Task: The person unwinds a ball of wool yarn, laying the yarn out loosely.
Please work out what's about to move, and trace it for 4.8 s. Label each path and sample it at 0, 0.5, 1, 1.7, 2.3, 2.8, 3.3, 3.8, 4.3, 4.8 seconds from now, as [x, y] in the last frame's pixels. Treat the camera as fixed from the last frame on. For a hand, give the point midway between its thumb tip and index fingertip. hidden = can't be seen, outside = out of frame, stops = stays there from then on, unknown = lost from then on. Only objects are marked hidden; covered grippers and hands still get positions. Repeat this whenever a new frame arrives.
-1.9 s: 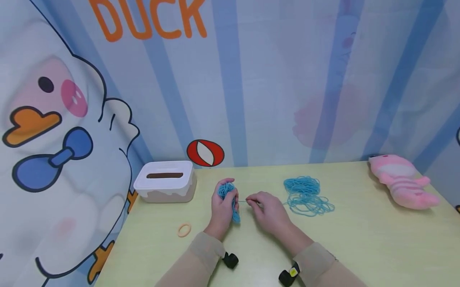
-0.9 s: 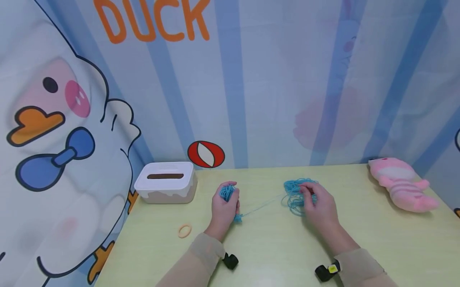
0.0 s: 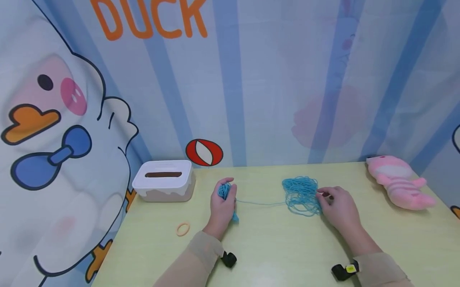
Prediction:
right hand: [310, 190] [259, 193] [241, 200] [263, 184] [304, 180] [320, 186] [289, 188] [242, 197] [262, 192] [289, 186]

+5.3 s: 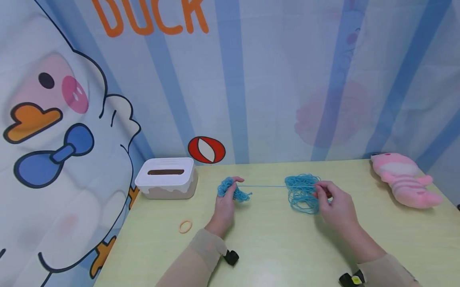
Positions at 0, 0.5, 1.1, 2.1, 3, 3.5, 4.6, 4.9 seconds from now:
right hand: [308, 184] [311, 184] [322, 187] [253, 187] [274, 195] [295, 191] [299, 186] [261, 185]

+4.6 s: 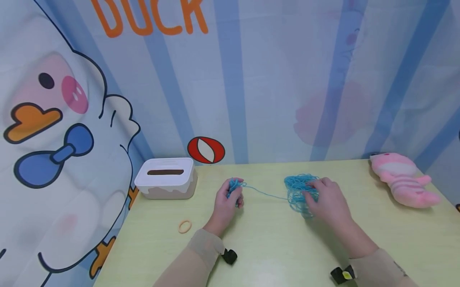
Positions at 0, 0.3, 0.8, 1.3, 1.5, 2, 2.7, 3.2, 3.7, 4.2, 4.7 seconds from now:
right hand: [298, 186] [260, 185] [250, 188] [281, 185] [293, 185] [314, 186] [300, 187] [244, 190] [270, 186] [305, 182] [320, 192]

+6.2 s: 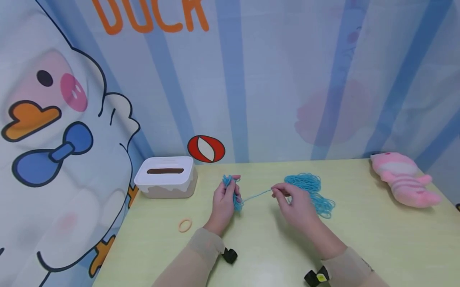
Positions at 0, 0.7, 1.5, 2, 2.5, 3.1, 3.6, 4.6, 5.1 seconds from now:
right hand: [268, 187] [311, 185] [292, 190] [240, 207] [255, 199] [305, 181] [315, 186] [243, 200] [277, 185]

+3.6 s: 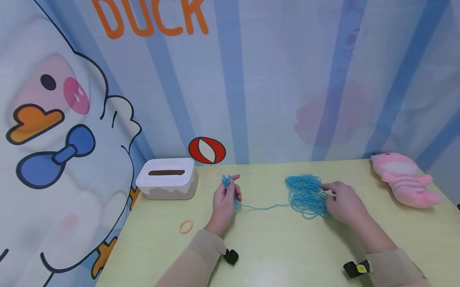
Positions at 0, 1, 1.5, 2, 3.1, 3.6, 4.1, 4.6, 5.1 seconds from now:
right hand: [316, 187] [243, 201] [277, 186] [312, 184] [248, 194] [253, 196] [278, 184] [306, 183] [319, 189]

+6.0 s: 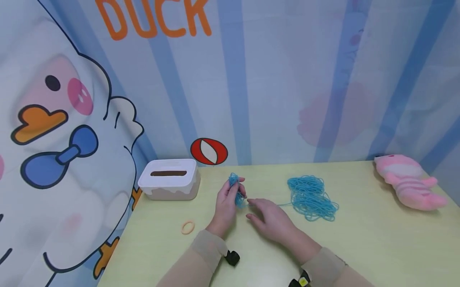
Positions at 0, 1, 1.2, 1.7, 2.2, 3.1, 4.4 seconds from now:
blue wool yarn ball: [235, 185] [235, 188] [237, 191] [245, 193] [243, 186] [243, 183] [236, 177]
left hand: [240, 178] [242, 185] [243, 188] [247, 184] [243, 183] [241, 180] [234, 179]
right hand: [246, 202] [283, 192] [296, 189] [318, 185] [323, 184] [296, 189] [299, 182]

